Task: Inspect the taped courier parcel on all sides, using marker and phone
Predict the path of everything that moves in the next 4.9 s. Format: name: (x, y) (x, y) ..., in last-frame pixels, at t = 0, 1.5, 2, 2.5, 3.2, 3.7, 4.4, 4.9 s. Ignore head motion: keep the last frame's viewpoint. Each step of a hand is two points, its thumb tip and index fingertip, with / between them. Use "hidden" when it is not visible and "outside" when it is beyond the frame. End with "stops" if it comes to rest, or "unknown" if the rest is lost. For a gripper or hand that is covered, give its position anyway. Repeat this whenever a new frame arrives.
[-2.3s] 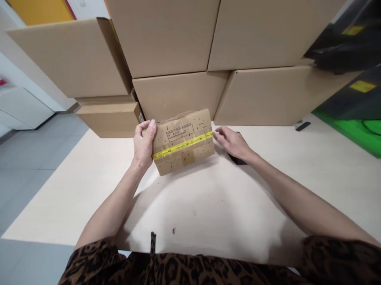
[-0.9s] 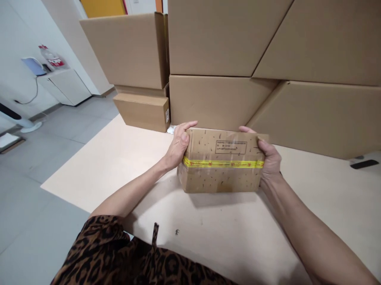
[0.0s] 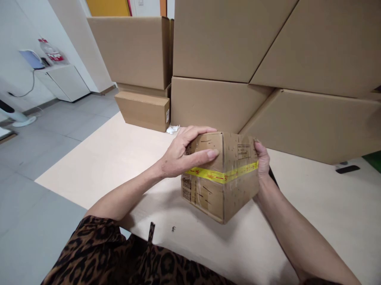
cardboard parcel with yellow tape: (220, 174) (220, 147) (228, 147) (211, 129) (225, 138) (232, 138) (227, 159) (226, 161)
left hand: (218, 152)/(216, 136) (194, 137)/(200, 115) (200, 138)/(196, 115) (177, 118)/(173, 120) (203, 143)/(188, 125) (200, 131)/(199, 134) (210, 139)/(203, 121) (202, 143)/(199, 116)

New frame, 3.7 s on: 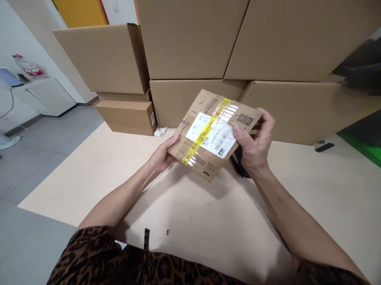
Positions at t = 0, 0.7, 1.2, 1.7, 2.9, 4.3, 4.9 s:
cardboard parcel with yellow tape: (213, 135) (209, 155) (205, 159) (207, 146) (209, 150) (208, 152) (190, 158)
left hand: (181, 132)/(183, 135) (189, 139)/(184, 122) (177, 145)/(177, 118) (188, 166)/(163, 105) (182, 152)/(191, 131) (187, 167)/(230, 164) (182, 182)/(194, 156)

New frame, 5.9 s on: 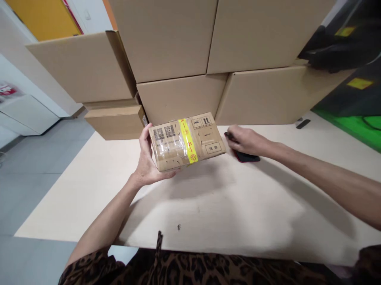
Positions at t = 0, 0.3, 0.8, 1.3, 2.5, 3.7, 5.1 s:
black marker pen: (249, 133) (290, 113) (270, 126) (254, 118) (285, 133) (222, 165) (224, 166)
red-edged smartphone: (245, 152) (245, 152) (245, 152) (245, 152) (245, 152) (245, 152) (249, 135)

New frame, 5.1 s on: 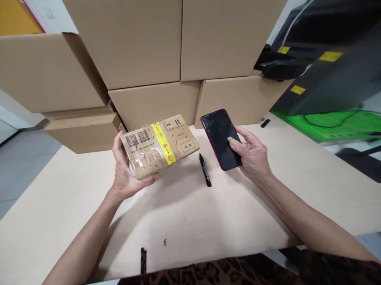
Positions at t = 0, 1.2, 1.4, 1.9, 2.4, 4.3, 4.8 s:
cardboard parcel with yellow tape: (160, 146) (156, 149) (157, 149) (162, 147) (160, 146) (166, 128) (176, 151)
red-edged smartphone: (222, 139) (183, 156) (190, 155) (223, 138) (221, 143) (220, 147) (220, 147)
left hand: (161, 188)/(123, 133) (163, 181)/(123, 133) (163, 181)/(124, 133) (163, 182)/(123, 133) (162, 191)/(125, 133) (141, 130)/(146, 122) (150, 139)/(161, 139)
right hand: (227, 140)/(231, 128) (197, 150)/(199, 133) (201, 148)/(204, 132) (227, 132)/(232, 138) (223, 141)/(227, 143) unknown

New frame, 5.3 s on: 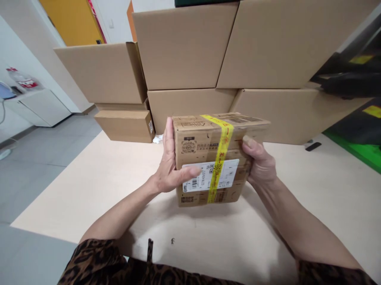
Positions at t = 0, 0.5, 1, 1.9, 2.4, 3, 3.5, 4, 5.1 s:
cardboard parcel with yellow tape: (214, 158) (202, 155) (220, 136) (223, 135) (210, 143) (222, 142) (216, 176) (194, 140) (192, 135)
left hand: (199, 159)/(174, 119) (169, 125)/(169, 112) (204, 154)/(188, 124) (210, 164)/(183, 122) (185, 139)/(175, 136) (190, 209)/(198, 129) (205, 192)/(216, 156) (166, 131)/(169, 117) (171, 131)/(177, 129)
right hand: (236, 139)/(224, 121) (221, 144)/(216, 121) (238, 136)/(241, 109) (240, 139)/(243, 110) (224, 151)/(241, 112) (242, 120)/(230, 128) (221, 134)/(208, 137) (211, 161)/(217, 122) (210, 155)/(219, 121)

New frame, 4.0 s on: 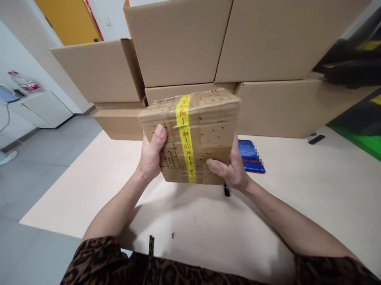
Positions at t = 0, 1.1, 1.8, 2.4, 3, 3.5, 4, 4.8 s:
cardboard parcel with yellow tape: (190, 136) (190, 131) (199, 132) (203, 115) (216, 109) (191, 109) (184, 123) (201, 119)
left hand: (162, 128)/(166, 114) (169, 128)/(175, 126) (165, 124)/(182, 121) (178, 147)/(173, 116) (182, 141)/(182, 118) (137, 114)/(172, 115) (143, 113)/(168, 115) (176, 141)/(172, 117)
right hand: (208, 156)/(215, 117) (208, 151)/(217, 116) (231, 133)/(227, 112) (229, 128)/(219, 117) (232, 128)/(232, 115) (209, 155)/(231, 116) (212, 148)/(223, 122) (238, 125)/(222, 116)

